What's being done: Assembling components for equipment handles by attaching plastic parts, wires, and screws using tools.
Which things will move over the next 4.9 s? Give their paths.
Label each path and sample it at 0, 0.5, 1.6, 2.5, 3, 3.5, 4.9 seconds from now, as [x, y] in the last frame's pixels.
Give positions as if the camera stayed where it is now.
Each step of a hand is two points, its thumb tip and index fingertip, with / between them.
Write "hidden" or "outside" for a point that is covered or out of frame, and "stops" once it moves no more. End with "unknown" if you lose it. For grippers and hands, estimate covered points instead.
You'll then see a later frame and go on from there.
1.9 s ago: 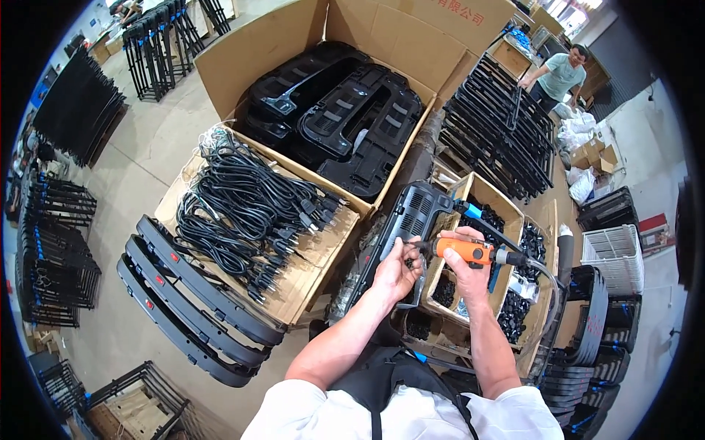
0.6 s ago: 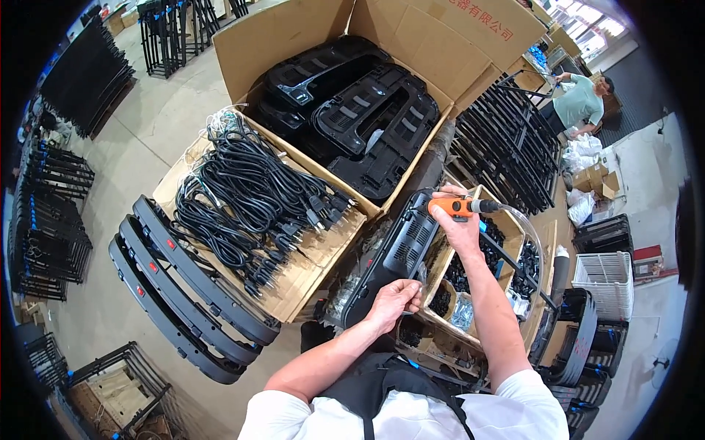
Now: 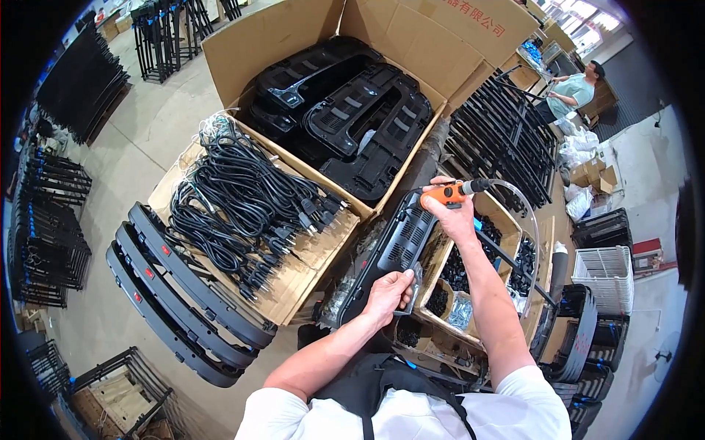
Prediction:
orange pneumatic screwdriver: [449, 194] [445, 190] [466, 239] [455, 224] [442, 213] [451, 247] [418, 298]
black handle frame with vented plastic console: [399, 247] [397, 247] [399, 231] [398, 248] [398, 252] [394, 253] [391, 252]
left hand: [410, 274]/[412, 283] [407, 262]/[413, 263] [393, 230]/[404, 232] [418, 262]/[426, 260] [415, 292]/[422, 291] [384, 292]/[394, 297] [379, 315]/[389, 317]
right hand: [426, 200]/[434, 183] [422, 199]/[429, 183] [444, 241]/[454, 218] [433, 224]/[444, 204] [419, 216]/[427, 202] [426, 250]/[437, 227] [394, 302]/[405, 278]

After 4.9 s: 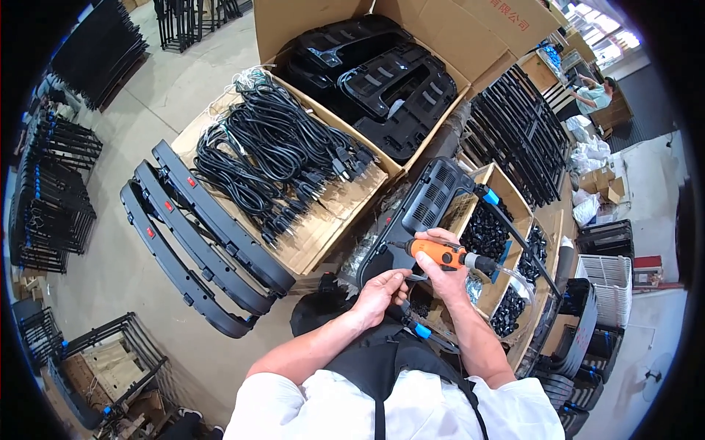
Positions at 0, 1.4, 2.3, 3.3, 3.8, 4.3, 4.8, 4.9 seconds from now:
orange pneumatic screwdriver: [443, 254] [453, 279] [421, 272] [499, 385] [447, 395] [454, 339] [447, 325] [444, 322]
black handle frame with vented plastic console: [413, 214] [415, 219] [417, 218] [416, 217] [416, 217] [395, 210] [395, 214] [395, 217]
left hand: [398, 275]/[408, 278] [381, 261]/[393, 261] [383, 264]/[393, 260] [455, 249]/[464, 261] [454, 308]/[449, 303] [431, 326]/[412, 319] stops
right hand: [419, 257]/[431, 233] [427, 284]/[439, 257] [401, 276]/[408, 253] [490, 384]/[497, 376] [442, 385]/[439, 383] [444, 331]/[441, 332] [439, 316]/[434, 314] [437, 315]/[431, 313]

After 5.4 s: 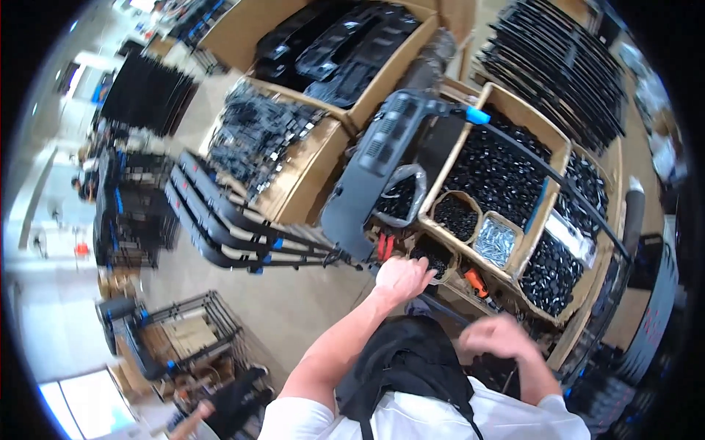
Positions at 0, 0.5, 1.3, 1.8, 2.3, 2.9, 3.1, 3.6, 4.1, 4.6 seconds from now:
black handle frame with vented plastic console: [369, 165] [387, 167] [129, 192] [92, 223] [195, 252] [216, 234] [198, 236] [185, 236] [191, 249] [191, 249]
left hand: [433, 273]/[415, 274] [420, 293]/[419, 295] [244, 312]/[254, 300] [141, 260]/[147, 249] [197, 229]/[196, 223] [216, 208]/[214, 200] [204, 211]/[199, 209] [229, 240]/[250, 228] [295, 321]/[296, 318] [342, 285]/[347, 286]
right hand: [470, 342]/[466, 340] [527, 136]/[532, 151] unknown

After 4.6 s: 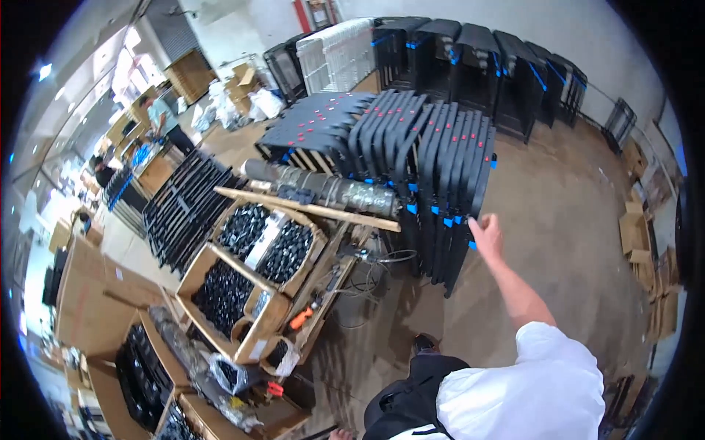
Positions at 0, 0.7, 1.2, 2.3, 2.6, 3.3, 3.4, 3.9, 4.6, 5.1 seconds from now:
bare black handle frame with blue clips: [480, 181] [511, 198] [498, 233] [192, 222] [194, 258] [218, 250] [224, 254] [224, 233] stops
black pistol-grip pneumatic tool: hidden hidden hidden [325, 263] hidden hidden hidden [346, 252] [357, 171] [353, 173]
left hand: [332, 429]/[337, 425] [452, 253]/[451, 251] [505, 264]/[495, 273] [230, 396]/[238, 399] [226, 407]/[235, 411] [222, 415]/[218, 419] [221, 419]/[217, 423] [225, 324]/[225, 321] [351, 159]/[364, 165] [349, 161]/[355, 168]
right hand: [470, 221]/[481, 221] [496, 245]/[501, 251] [460, 314]/[448, 319] [392, 205]/[388, 207] [331, 225]/[332, 230] [346, 258]/[350, 250] [345, 266]/[351, 253] [350, 255]/[355, 252] [364, 186]/[371, 189] [355, 182]/[365, 191]

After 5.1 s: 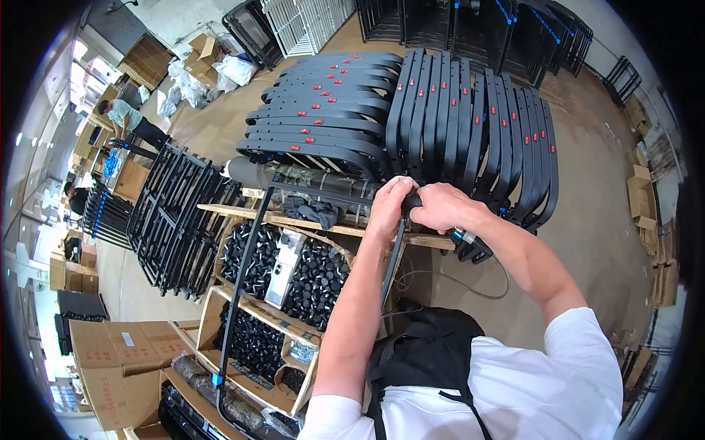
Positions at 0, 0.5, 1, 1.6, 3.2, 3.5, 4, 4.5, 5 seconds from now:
black pistol-grip pneumatic tool: [424, 209] [425, 207] [420, 202] [322, 190] [252, 173] [250, 174] [217, 232] [206, 302] [211, 303]
left hand: [408, 181]/[416, 189] [408, 182]/[416, 187] [417, 180]/[420, 184] [316, 165]/[322, 169] [241, 160]/[247, 160] [239, 155]/[245, 156] [207, 214]/[213, 212] [190, 284]/[197, 283] [194, 289]/[200, 287]
right hand: [422, 216]/[435, 225] [418, 215]/[434, 226] [423, 217]/[424, 216] [330, 199]/[344, 199] [261, 180]/[266, 181] [258, 179]/[262, 180] [227, 236]/[235, 233] [210, 305]/[222, 301] [215, 305]/[226, 299]

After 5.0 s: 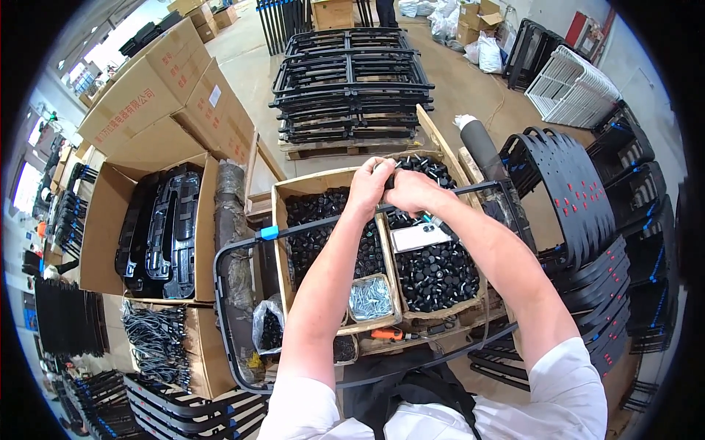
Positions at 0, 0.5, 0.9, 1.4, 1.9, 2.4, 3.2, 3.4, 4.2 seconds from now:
black pistol-grip pneumatic tool: [403, 195] [400, 197] [401, 192] [410, 189] [464, 358] [451, 382] [448, 379] stops
left hand: [391, 161]/[394, 165] [391, 164]/[394, 170] [392, 164]/[395, 170] [404, 162]/[404, 166] [474, 341]/[469, 339] [459, 367]/[455, 364] [454, 365]/[450, 362] [450, 367]/[447, 364] [455, 367]/[452, 361]
right hand: [393, 196]/[404, 204] [389, 201]/[400, 208] [397, 205]/[400, 206] [405, 207]/[411, 201] [457, 368]/[472, 365] [445, 393]/[460, 388] [443, 391]/[454, 380] [440, 392]/[449, 372] [444, 388]/[446, 375]

